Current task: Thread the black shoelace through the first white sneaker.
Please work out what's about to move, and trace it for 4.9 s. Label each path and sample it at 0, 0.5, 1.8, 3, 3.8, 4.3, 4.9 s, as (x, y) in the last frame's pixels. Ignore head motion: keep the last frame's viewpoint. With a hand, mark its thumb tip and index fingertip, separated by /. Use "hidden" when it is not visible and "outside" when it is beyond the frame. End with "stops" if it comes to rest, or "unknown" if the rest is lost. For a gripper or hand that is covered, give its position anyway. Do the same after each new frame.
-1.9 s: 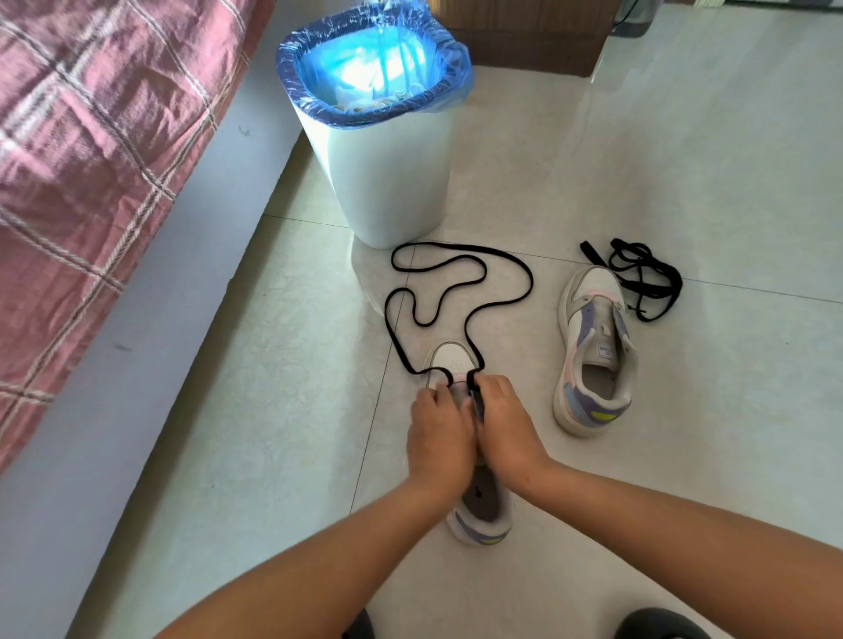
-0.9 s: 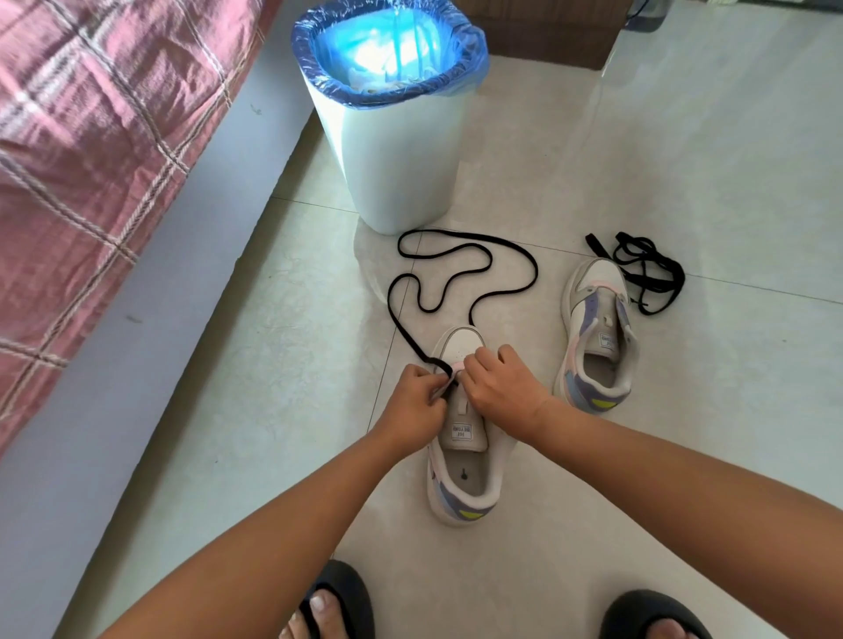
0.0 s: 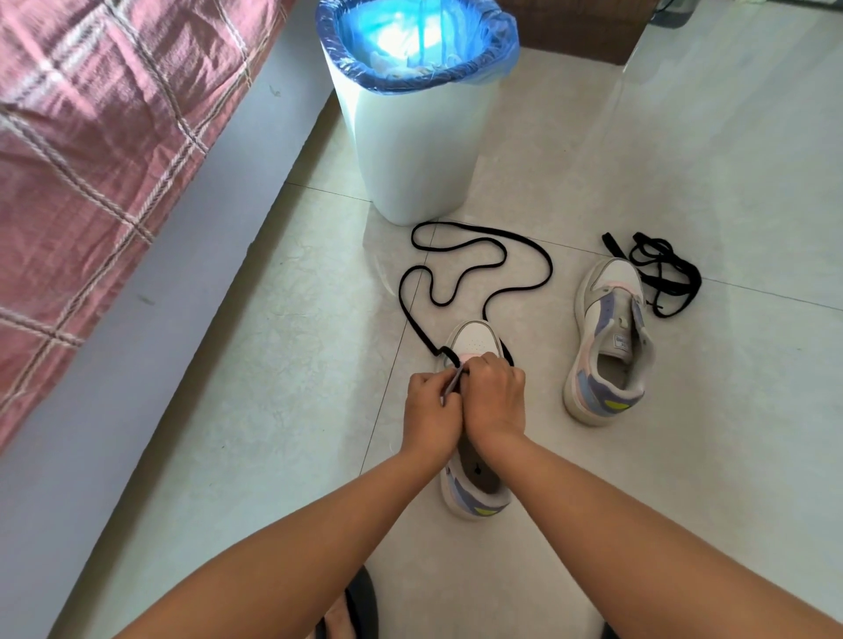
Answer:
white and purple sneaker: (469, 441) (462, 411) (475, 406) stops
black shoelace: (472, 269) (472, 268) (480, 267) (506, 355) (502, 356) (502, 352) (492, 380)
left hand: (452, 386)/(460, 364) (453, 415)/(434, 373) (474, 362)/(479, 356) (485, 374)/(521, 402) (453, 288)/(445, 298) (483, 274)/(492, 268) (476, 456)/(451, 408)
right hand: (472, 365)/(465, 360) (468, 410)/(468, 406) (477, 358)/(476, 352) (505, 503)/(491, 481) (477, 395)/(470, 409) stops

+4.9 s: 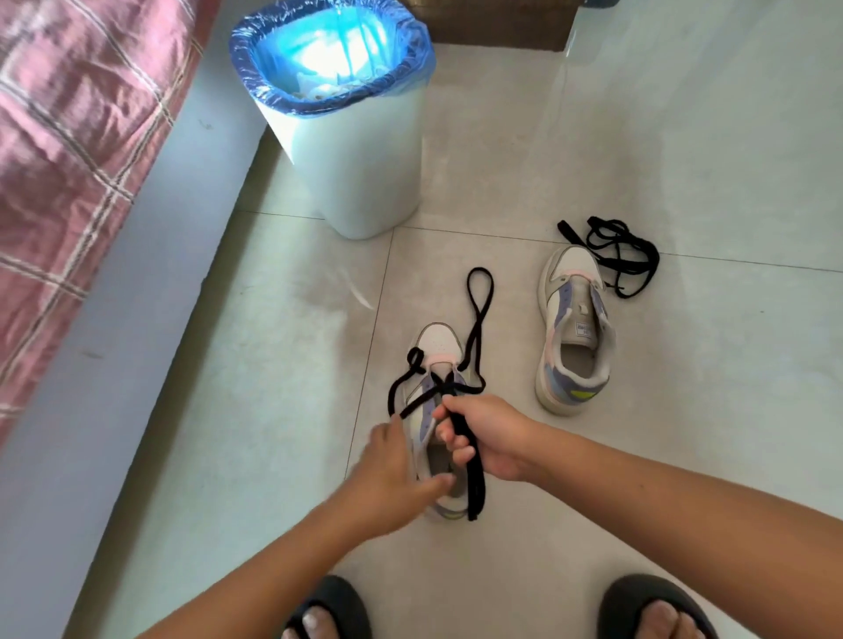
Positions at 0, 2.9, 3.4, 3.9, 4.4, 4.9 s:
white and purple sneaker: (435, 422) hidden hidden hidden (401, 381) (401, 381)
black shoelace: (454, 387) hidden hidden (422, 488) (438, 469) (437, 470)

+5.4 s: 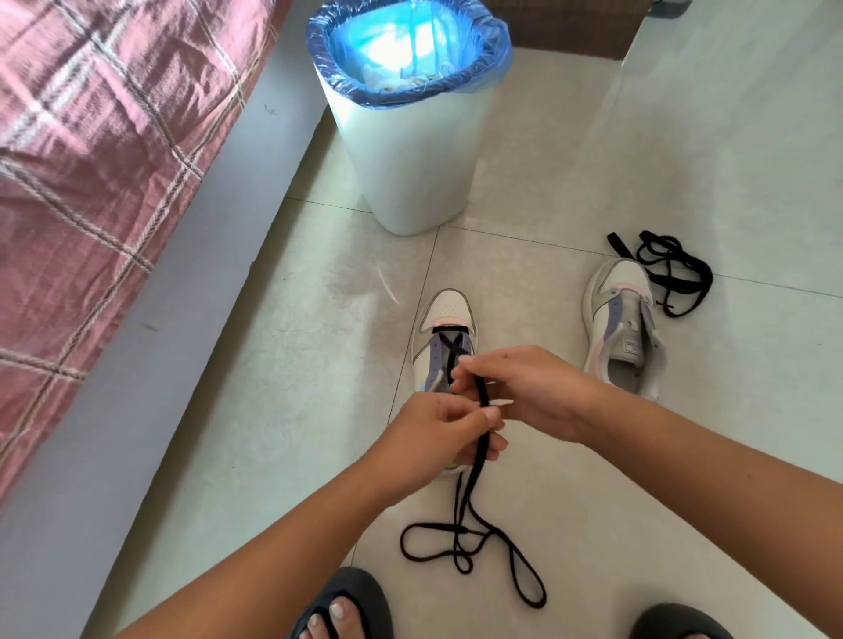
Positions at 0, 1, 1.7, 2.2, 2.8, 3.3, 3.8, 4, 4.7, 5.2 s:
black shoelace: (474, 472) (457, 335) (444, 330) (448, 350) (471, 416) (472, 413) (474, 412) (474, 414) (450, 398) (449, 399)
left hand: (489, 405)/(497, 430) (407, 273)/(416, 294) (380, 271)/(392, 284) (493, 236)/(476, 242) (438, 337)/(440, 337) (446, 339)/(444, 329) (446, 336)/(446, 329) (443, 334)/(442, 331) (285, 459)/(314, 454) (404, 361)/(398, 355)
right hand: (461, 355)/(456, 377) (719, 292)/(713, 286) (768, 312)/(771, 325) (579, 302)/(585, 286) (466, 334)/(486, 317) (462, 327)/(479, 315) (451, 335)/(466, 323) (451, 333)/(474, 325) (463, 349)/(483, 335) (454, 334)/(464, 346)

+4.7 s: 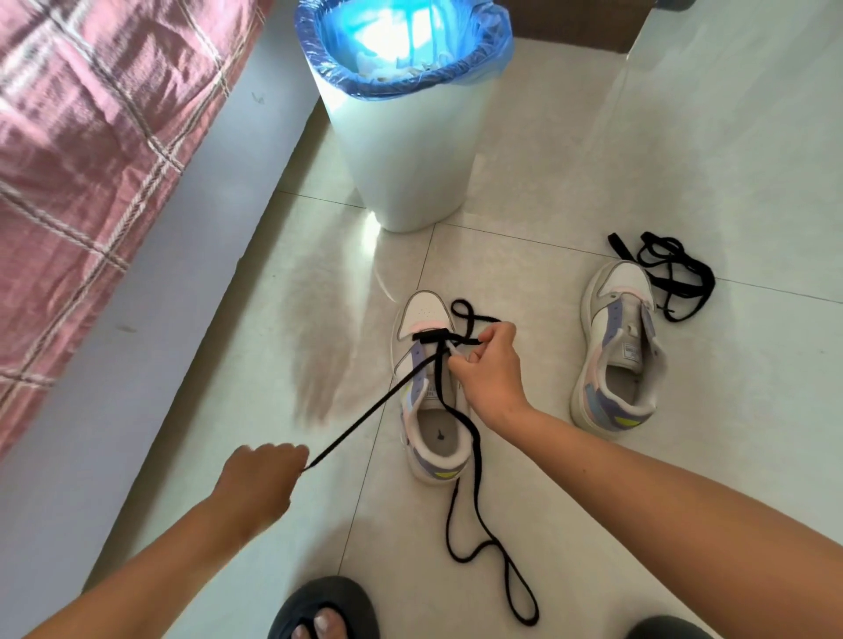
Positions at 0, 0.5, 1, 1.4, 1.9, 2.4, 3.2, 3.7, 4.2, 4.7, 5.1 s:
black shoelace: (444, 399) (441, 402) (444, 405) (447, 407) (445, 413) (431, 421) (452, 427) (452, 427) (452, 427) (453, 430) (448, 424)
left hand: (270, 465)/(302, 458) (395, 365)/(390, 358) (427, 349)/(421, 349) (423, 349)/(419, 345) (424, 361)/(413, 356) (388, 514)/(356, 543) (430, 382)/(418, 365) (428, 373)/(420, 358) (437, 372)/(422, 367) (430, 370)/(424, 383) (416, 403)/(414, 433)
right hand: (457, 353)/(477, 339) (448, 336)/(459, 349) (493, 290)/(493, 300) (513, 295)/(516, 286) (443, 394)/(464, 373) (450, 390)/(465, 379) (449, 334)/(442, 344) (448, 343)/(446, 332) (457, 327)/(455, 339) (442, 373)/(468, 368) (456, 358)/(469, 352)

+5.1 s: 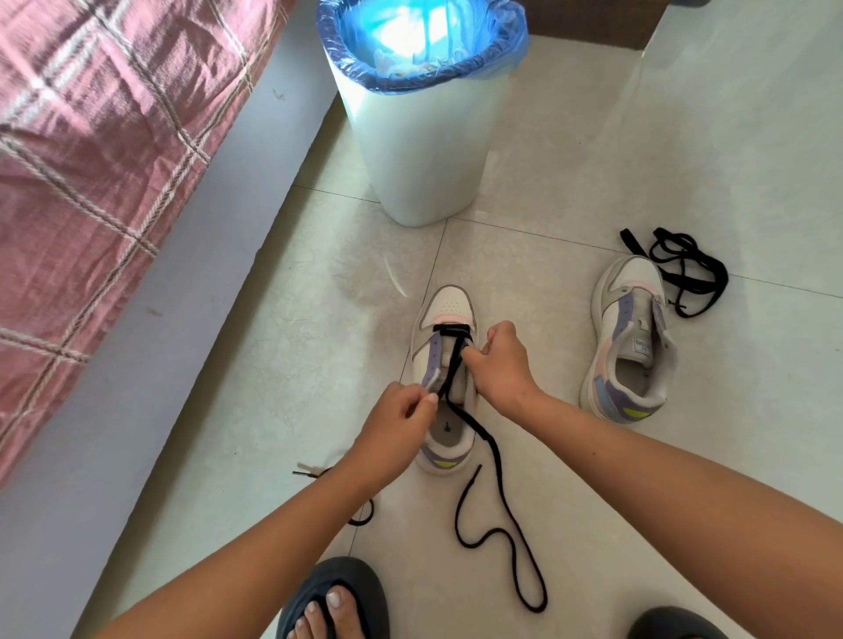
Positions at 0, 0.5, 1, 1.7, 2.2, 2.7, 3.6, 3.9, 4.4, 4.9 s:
black shoelace: (458, 411) (443, 393) (439, 422) (445, 433) (448, 472) (434, 441) (413, 473) (411, 471) (404, 394) (446, 365)
left hand: (427, 391)/(426, 419) (409, 367)/(415, 408) (436, 394)/(441, 408) (436, 415)/(437, 448) (418, 391)/(425, 410) (306, 368)/(303, 382) (320, 364)/(322, 350) (392, 323)/(405, 359) (319, 269)/(331, 301) (358, 268)/(362, 300)
right hand: (467, 349)/(480, 343) (442, 397)/(465, 377) (447, 427)/(443, 460) (460, 414)/(423, 446) (447, 418)/(423, 434) (514, 433)/(514, 438) (437, 369)/(427, 364) (400, 334)/(412, 342) (460, 305)/(456, 317) (356, 279)/(347, 269)

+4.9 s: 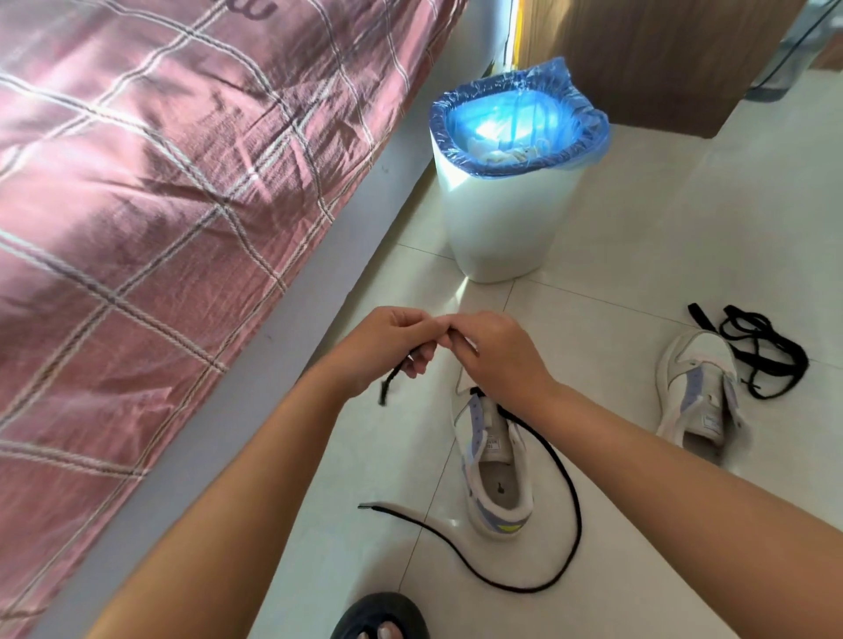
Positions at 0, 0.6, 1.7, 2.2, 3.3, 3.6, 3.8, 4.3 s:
white and purple sneaker: (493, 448) (493, 448) (492, 442) (492, 442) (481, 428) stops
black shoelace: (507, 415) (515, 388) (468, 402) (468, 402) (506, 459) (512, 460) (519, 476) (511, 475)
left hand: (450, 319)/(451, 347) (358, 441)/(368, 456) (467, 398)/(461, 407) (471, 402)/(466, 407) (460, 435)/(447, 422) (464, 433)/(450, 421) (470, 413)/(450, 407) (449, 367)/(449, 375)
right hand: (445, 327)/(436, 318) (534, 261)/(513, 265) (484, 403)/(481, 403) (483, 402)/(476, 400) outside/(644, 637) outside/(635, 605) (495, 425)/(499, 411) (488, 405)/(488, 394)

